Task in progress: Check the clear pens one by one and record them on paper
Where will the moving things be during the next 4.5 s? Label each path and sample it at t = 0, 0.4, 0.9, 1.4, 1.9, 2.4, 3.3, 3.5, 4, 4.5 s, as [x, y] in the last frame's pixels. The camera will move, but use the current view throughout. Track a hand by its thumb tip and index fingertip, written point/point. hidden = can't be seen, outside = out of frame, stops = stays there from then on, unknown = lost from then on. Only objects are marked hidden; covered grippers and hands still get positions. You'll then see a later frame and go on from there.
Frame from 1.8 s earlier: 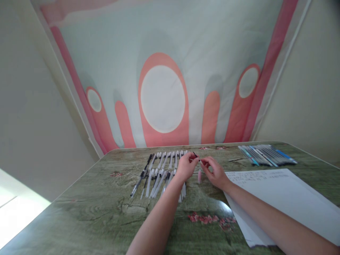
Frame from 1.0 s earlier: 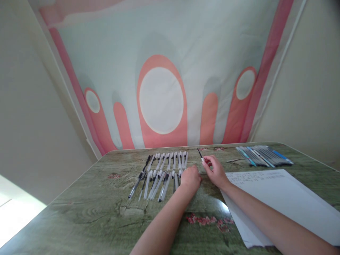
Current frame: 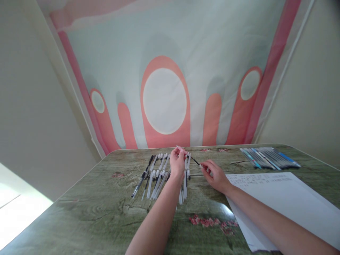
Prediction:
pink pen grip section: [181, 149] [183, 150] [186, 152] [191, 156] [193, 158] [195, 160] stops
left hand: [183, 149]/[183, 149] [185, 150]/[185, 149] [188, 152]/[186, 151] [193, 156]/[191, 154] [196, 158]/[193, 156] stops

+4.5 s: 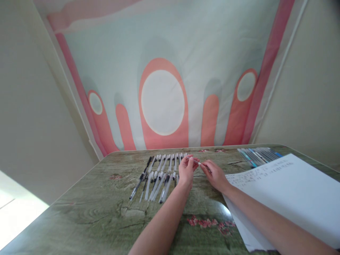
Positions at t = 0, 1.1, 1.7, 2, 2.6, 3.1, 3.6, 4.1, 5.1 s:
pink and white pen: [201, 164] [201, 165] [200, 165] [193, 160] [197, 160] [201, 160] [211, 158] [215, 158] [267, 171]
left hand: [193, 158]/[192, 157] [192, 158]/[192, 157] [191, 157]/[191, 157] [180, 155]/[180, 155] [184, 156]/[185, 157] [188, 157]/[188, 160] [207, 166]/[202, 164] [236, 202]/[226, 183] [230, 196]/[222, 180]
right hand: [203, 167]/[201, 167] [202, 168]/[202, 167] [201, 168]/[200, 166] [206, 163]/[200, 161] [209, 162]/[206, 159] [212, 160]/[207, 158] [213, 157]/[208, 156] [211, 159]/[211, 156] [254, 170]/[253, 170]

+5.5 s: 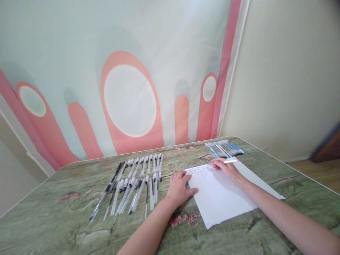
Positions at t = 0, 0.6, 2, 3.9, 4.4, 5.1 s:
pink and white pen: [224, 162] [236, 157] [235, 157] [192, 179] [193, 178] [201, 154]
left hand: [197, 191]/[192, 177] [197, 190]/[192, 177] [197, 190]/[192, 177] [198, 189]/[198, 178] [200, 192]/[199, 182] [205, 210]/[203, 193]
right hand: [215, 162]/[213, 162] [225, 161]/[225, 163] [226, 161]/[225, 163] [188, 171]/[184, 167] [188, 172]/[183, 167] [201, 150]/[195, 147]

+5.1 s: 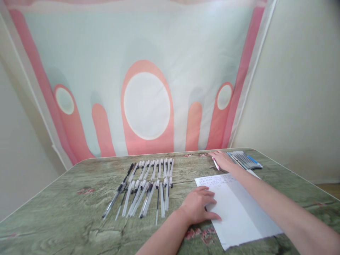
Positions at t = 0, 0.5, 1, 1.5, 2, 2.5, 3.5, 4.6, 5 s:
pink and white pen: [215, 163] [222, 163] stops
clear pen barrel: [167, 196] [167, 196] [167, 196] [167, 196] [167, 196] [167, 200] [175, 200] [173, 191] [176, 178]
left hand: [222, 225]/[218, 205] [222, 224]/[219, 204] [221, 223]/[218, 203] [219, 216]/[218, 205] [202, 197]/[197, 193] [168, 187]/[167, 187] [174, 195]/[170, 185] [172, 194]/[171, 182] [177, 174]/[177, 174]
right hand: [215, 158]/[208, 154] [222, 158]/[215, 157] [222, 160]/[214, 159] [185, 175]/[181, 172] [185, 174]/[182, 173] [184, 176]/[181, 176] [185, 177]/[181, 177] stops

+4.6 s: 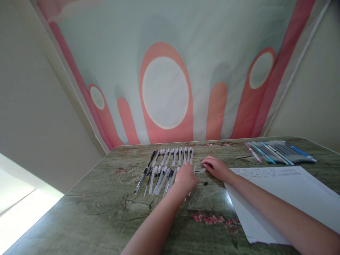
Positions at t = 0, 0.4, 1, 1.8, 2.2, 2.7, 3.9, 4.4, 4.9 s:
clear pen barrel: [193, 177] [196, 164] [173, 155] [172, 155] [190, 157] [192, 159] [188, 157] [192, 158] [192, 159]
thin pen refill: hidden [204, 167] [198, 152] [196, 155] [198, 157] hidden hidden hidden hidden
small black end plug: [206, 183] [206, 183] [206, 183] [206, 183] [206, 183] [206, 183] [204, 160] [205, 156] [204, 157]
left hand: [193, 179]/[191, 168] [198, 161]/[197, 161] [174, 152]/[171, 152] [172, 152]/[169, 151] [187, 156]/[185, 155] [191, 159]/[190, 158] stops
right hand: [205, 165]/[201, 165] [206, 163]/[204, 165] [209, 159]/[204, 157] [209, 159]/[205, 156] [211, 160]/[205, 151] [210, 161]/[206, 149] [206, 159]/[204, 157] [208, 159]/[208, 154] [210, 158]/[206, 156]

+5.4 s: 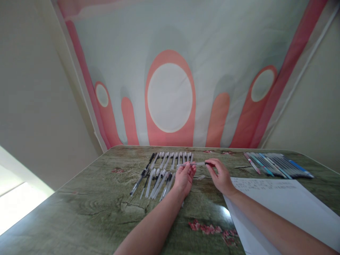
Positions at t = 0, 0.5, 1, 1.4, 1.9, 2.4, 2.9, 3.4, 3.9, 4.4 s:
right hand: [209, 167]/[206, 162] [209, 166]/[206, 163] [207, 167]/[205, 163] [207, 168]/[205, 164] [207, 168]/[206, 166] [207, 168]/[204, 166] [207, 168]/[208, 176] [207, 168]/[207, 175] [207, 169]/[206, 171] [206, 170]/[205, 170]

